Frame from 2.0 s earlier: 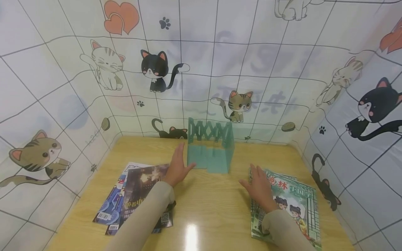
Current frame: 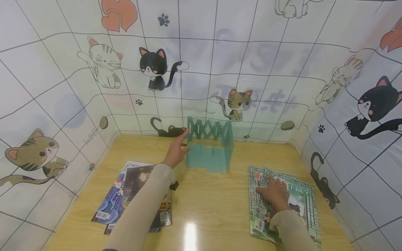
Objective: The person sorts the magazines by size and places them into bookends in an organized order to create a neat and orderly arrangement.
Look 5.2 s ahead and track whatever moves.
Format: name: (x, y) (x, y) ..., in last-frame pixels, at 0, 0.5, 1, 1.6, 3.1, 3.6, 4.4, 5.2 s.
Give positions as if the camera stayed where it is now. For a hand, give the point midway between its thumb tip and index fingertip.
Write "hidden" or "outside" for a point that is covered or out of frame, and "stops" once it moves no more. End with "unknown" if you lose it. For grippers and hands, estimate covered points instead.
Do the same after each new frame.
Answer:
green illustrated magazine: (291, 208) (295, 208) (298, 209) (298, 208) (280, 202) (264, 205) (243, 197) (244, 195)
right hand: (266, 182) (269, 184) (267, 183) (269, 181) (255, 184) (247, 185) (239, 182) (246, 173)

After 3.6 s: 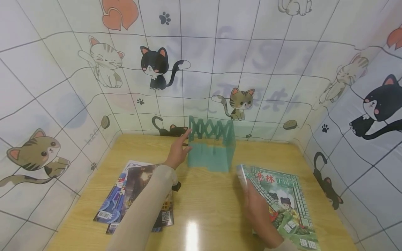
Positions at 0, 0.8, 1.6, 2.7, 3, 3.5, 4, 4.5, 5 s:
green illustrated magazine: (267, 206) (246, 198) (247, 196) (213, 168) (218, 164) (224, 158) (228, 155) (227, 149) (225, 142)
right hand: (249, 185) (242, 183) (248, 173) (227, 156) (230, 151) (236, 149) (240, 146) (238, 144) (232, 147)

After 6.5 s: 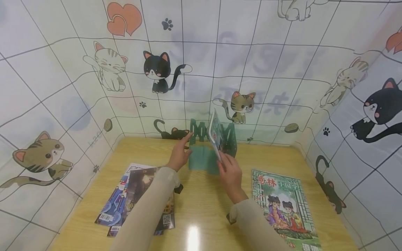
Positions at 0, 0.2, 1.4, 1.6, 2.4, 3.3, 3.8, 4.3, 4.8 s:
green illustrated magazine: (283, 208) (283, 208) (283, 208) (283, 208) (283, 208) (283, 207) (283, 204) (287, 200) (289, 199)
right hand: (221, 156) (221, 157) (228, 167) (231, 171) (250, 182) (258, 189) (258, 190) (262, 189) (260, 185)

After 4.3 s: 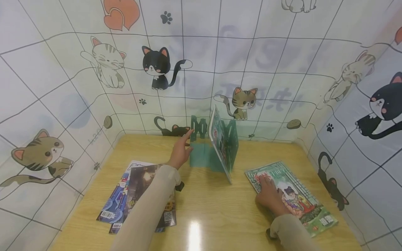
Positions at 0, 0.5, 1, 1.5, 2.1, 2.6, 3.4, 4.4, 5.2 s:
green illustrated magazine: (289, 198) (291, 197) (293, 197) (291, 197) (284, 197) (276, 197) (264, 190) (274, 192) (270, 185)
right hand: (263, 186) (262, 183) (262, 181) (262, 181) (260, 179) (258, 183) (273, 185) (296, 191) (299, 187)

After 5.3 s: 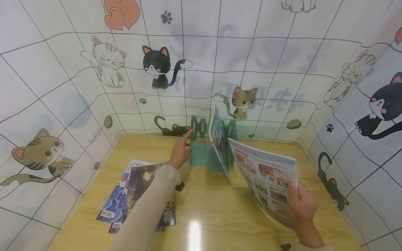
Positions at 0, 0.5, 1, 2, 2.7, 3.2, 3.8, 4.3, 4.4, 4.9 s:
green illustrated magazine: (266, 182) (253, 172) (250, 164) (238, 156) (238, 147) (229, 148) (226, 146) (222, 142) stops
right hand: (295, 183) (274, 171) (267, 166) (253, 157) (246, 146) (241, 153) (233, 159) (227, 156) stops

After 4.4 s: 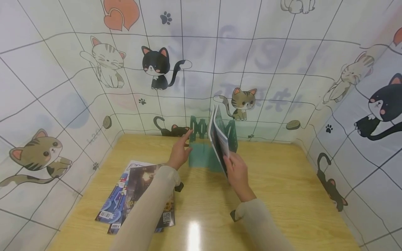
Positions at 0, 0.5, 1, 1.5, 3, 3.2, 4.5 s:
left hand: (194, 139) (194, 139) (194, 139) (194, 139) (194, 139) (195, 139) (177, 158)
right hand: (226, 155) (224, 155) (229, 153) (234, 145) (233, 141) stops

